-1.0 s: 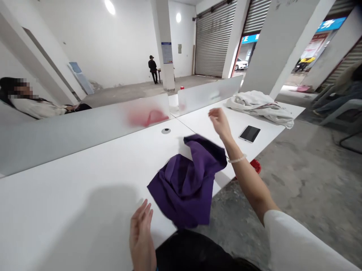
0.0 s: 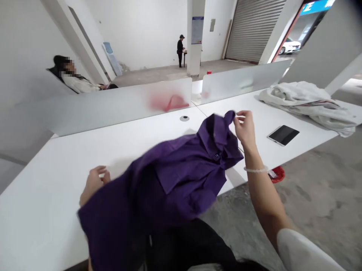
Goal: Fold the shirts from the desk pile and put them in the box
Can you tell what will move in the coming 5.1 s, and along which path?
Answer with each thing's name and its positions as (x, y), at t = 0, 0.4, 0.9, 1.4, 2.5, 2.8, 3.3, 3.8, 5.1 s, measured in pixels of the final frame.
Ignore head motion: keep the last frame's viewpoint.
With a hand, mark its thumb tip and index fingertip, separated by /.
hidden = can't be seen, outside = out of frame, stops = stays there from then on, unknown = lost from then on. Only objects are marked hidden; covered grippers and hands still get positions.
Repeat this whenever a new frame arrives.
purple button-up shirt: (164, 184) (179, 185) (153, 171) (160, 188) (171, 180) (170, 181) (166, 182) (169, 185) (155, 126)
left hand: (110, 175)/(107, 171) (158, 192)/(155, 192) unknown
right hand: (237, 119)/(238, 115) (196, 158)/(194, 152) (229, 110)/(221, 114) (244, 131)/(237, 122) (186, 139)/(185, 138) (182, 146)/(183, 143) (184, 143)/(186, 141) (183, 141)/(186, 141) outside

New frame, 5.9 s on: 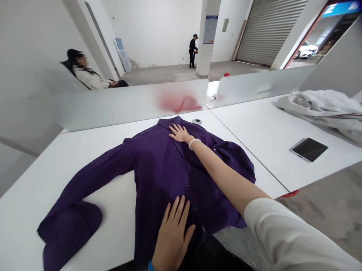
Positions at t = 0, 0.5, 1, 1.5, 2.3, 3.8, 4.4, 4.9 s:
purple button-up shirt: (178, 184) (174, 183) (173, 182) (177, 181) (174, 183) (173, 185) (172, 178) (176, 180)
left hand: (188, 224)/(189, 202) (207, 179)/(209, 180) (208, 185)/(209, 189) (199, 196)/(189, 184) (210, 199)/(211, 203) outside/(173, 258) (191, 214)/(189, 197) (192, 212)/(187, 192)

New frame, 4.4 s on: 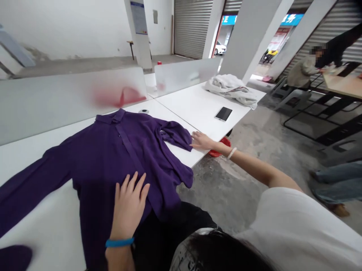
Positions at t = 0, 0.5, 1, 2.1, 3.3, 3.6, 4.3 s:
purple button-up shirt: (124, 169) (128, 168) (131, 173) (133, 173) (129, 170) (131, 169) (129, 164)
left hand: (147, 188)/(146, 178) (152, 189)/(145, 176) (151, 190)/(146, 175) (146, 177)/(144, 174) (141, 172)/(144, 180) (145, 171)/(142, 168) (145, 179)/(145, 169)
right hand: (190, 144)/(190, 138) (207, 105)/(205, 110) unknown

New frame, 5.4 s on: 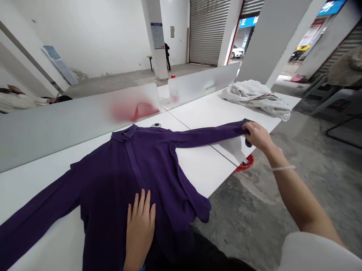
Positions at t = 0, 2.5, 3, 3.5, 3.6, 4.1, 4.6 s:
purple button-up shirt: (136, 187) (144, 195) (148, 194) stops
right hand: (244, 134)/(241, 131) (218, 216)/(220, 195) (228, 191)/(228, 198) (216, 199)/(214, 190) (220, 194)/(217, 190) (225, 187)/(221, 191) (223, 190)/(219, 194)

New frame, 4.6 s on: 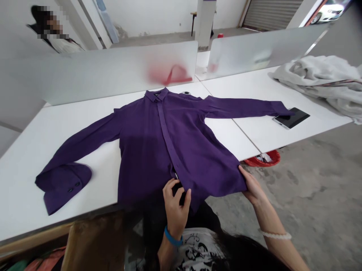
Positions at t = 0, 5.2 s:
right hand: (236, 166)/(230, 169) (156, 97)/(160, 91)

